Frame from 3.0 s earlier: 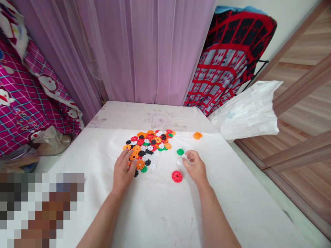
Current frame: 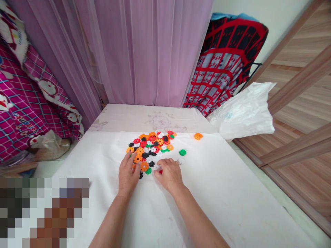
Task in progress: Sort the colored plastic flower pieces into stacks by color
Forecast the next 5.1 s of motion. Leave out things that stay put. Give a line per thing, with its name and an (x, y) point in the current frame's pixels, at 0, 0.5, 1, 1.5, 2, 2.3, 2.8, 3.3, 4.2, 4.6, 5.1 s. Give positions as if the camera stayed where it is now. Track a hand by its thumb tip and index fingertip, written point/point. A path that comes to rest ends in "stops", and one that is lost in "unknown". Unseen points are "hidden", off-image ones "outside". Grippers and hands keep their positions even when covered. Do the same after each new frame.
white flower piece: (157, 167) (171, 162) (182, 160) hidden hidden hidden hidden hidden hidden hidden hidden
white flower piece: (164, 147) (164, 147) (164, 147) (164, 147) (165, 148) (170, 147) (183, 159) (181, 161) hidden hidden hidden
left hand: (138, 162)/(137, 153) (138, 162)/(136, 153) (138, 162)/(136, 153) (138, 162)/(136, 153) (138, 162)/(137, 153) (139, 162)/(138, 154) (139, 162)/(138, 154) (138, 162)/(137, 154) (146, 154)/(138, 144) (158, 152)/(156, 141) (144, 163)/(141, 154)
right hand: (158, 170)/(158, 167) (169, 163)/(168, 158) (183, 162)/(182, 158) (178, 155)/(174, 152) (164, 149)/(162, 147) (170, 144)/(167, 145) (183, 157)/(184, 159) (182, 162)/(182, 158) (180, 155)/(177, 153) (177, 155)/(173, 156) (160, 153)/(158, 150)

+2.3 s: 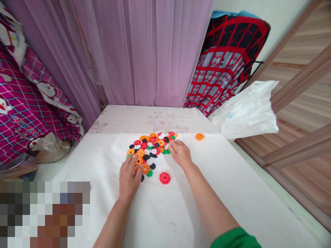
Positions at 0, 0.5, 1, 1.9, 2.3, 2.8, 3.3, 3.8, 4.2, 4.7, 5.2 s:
white flower piece: (171, 149) (185, 161) (183, 163) hidden hidden hidden hidden hidden hidden hidden hidden
white flower piece: hidden hidden hidden hidden hidden (161, 153) (187, 154) (183, 161) hidden hidden hidden
left hand: (139, 165)/(138, 156) (140, 165)/(138, 156) (139, 164)/(138, 156) (147, 156)/(138, 145) (159, 154)/(157, 143) (144, 166)/(141, 156) stops
right hand: (171, 146)/(168, 147) (185, 159)/(185, 161) (184, 164)/(184, 160) (181, 156)/(178, 154) (178, 157)/(174, 158) (161, 155)/(159, 152) (186, 157)/(185, 150) (185, 165)/(181, 156) (179, 161)/(175, 162) (168, 157)/(166, 154) (168, 153)/(167, 150)

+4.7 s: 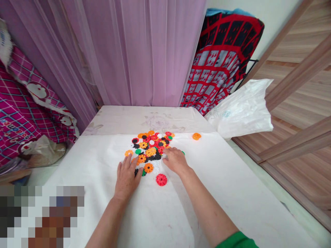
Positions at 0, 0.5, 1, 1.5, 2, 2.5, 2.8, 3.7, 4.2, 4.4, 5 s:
white flower piece: hidden hidden (165, 148) (165, 149) (183, 151) (182, 159) (180, 162) (179, 164) hidden hidden hidden
right hand: (164, 158)/(163, 154) (165, 153)/(163, 151) (165, 150)/(164, 148) (166, 152)/(163, 149) (182, 156)/(178, 147) (182, 164)/(177, 154) (184, 168)/(178, 159) (184, 166)/(175, 164) (170, 156)/(166, 156) (158, 150)/(156, 147) (157, 153)/(154, 150)

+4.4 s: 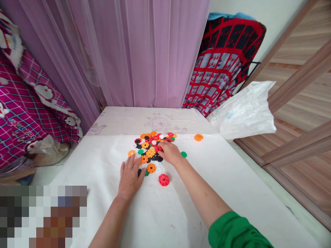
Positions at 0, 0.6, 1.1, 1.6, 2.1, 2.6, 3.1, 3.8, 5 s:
red flower piece: (159, 149) (158, 155) (161, 155) (163, 179) (164, 181) (165, 179) hidden hidden hidden
red flower piece: hidden hidden hidden hidden hidden hidden hidden (168, 148) (166, 176)
right hand: (160, 151)/(158, 148) (160, 154)/(157, 151) (159, 159)/(158, 150) (163, 185)/(158, 174) (167, 183)/(161, 181) (166, 181)/(159, 172) (153, 153)/(151, 145) (168, 148)/(168, 149) (168, 181)/(162, 175)

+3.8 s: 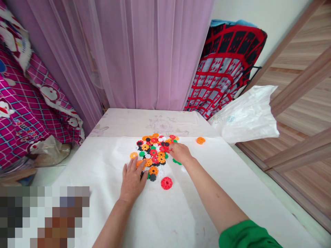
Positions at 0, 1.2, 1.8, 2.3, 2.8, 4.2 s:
red flower piece: (170, 150) (168, 179) (165, 183) hidden hidden hidden
right hand: (170, 151)/(170, 152) (170, 185)/(164, 178) (166, 187)/(163, 181) (161, 161)/(156, 159) (154, 162)/(153, 155) (152, 155)/(151, 148)

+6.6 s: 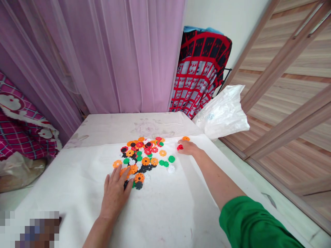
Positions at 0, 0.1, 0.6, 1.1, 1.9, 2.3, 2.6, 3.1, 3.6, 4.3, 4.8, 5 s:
stack of red flower pieces: (180, 147) (181, 148) (181, 148) (180, 142) stops
stack of white flower pieces: (171, 169) (171, 169) (171, 169) (171, 169) (171, 169) (171, 169) (171, 169) (169, 167) (174, 164) (171, 166) (177, 164) (179, 156)
left hand: (130, 178)/(129, 168) (130, 178)/(129, 168) (129, 178)/(129, 169) (129, 178)/(129, 169) (130, 178)/(129, 169) (131, 178)/(130, 168) (130, 177)/(129, 168) (123, 184)/(122, 174) (122, 186)/(121, 177) (124, 189)/(123, 178) stops
right hand: (180, 151)/(179, 144) (183, 150)/(183, 142) (184, 154)/(181, 153) (182, 148)/(178, 147) (181, 148)/(178, 146) (182, 159)/(178, 157) (177, 166)/(176, 165) (170, 172)/(171, 162) (175, 168)/(175, 160) (172, 170)/(171, 164) (177, 167)/(177, 160) (179, 159)/(180, 154)

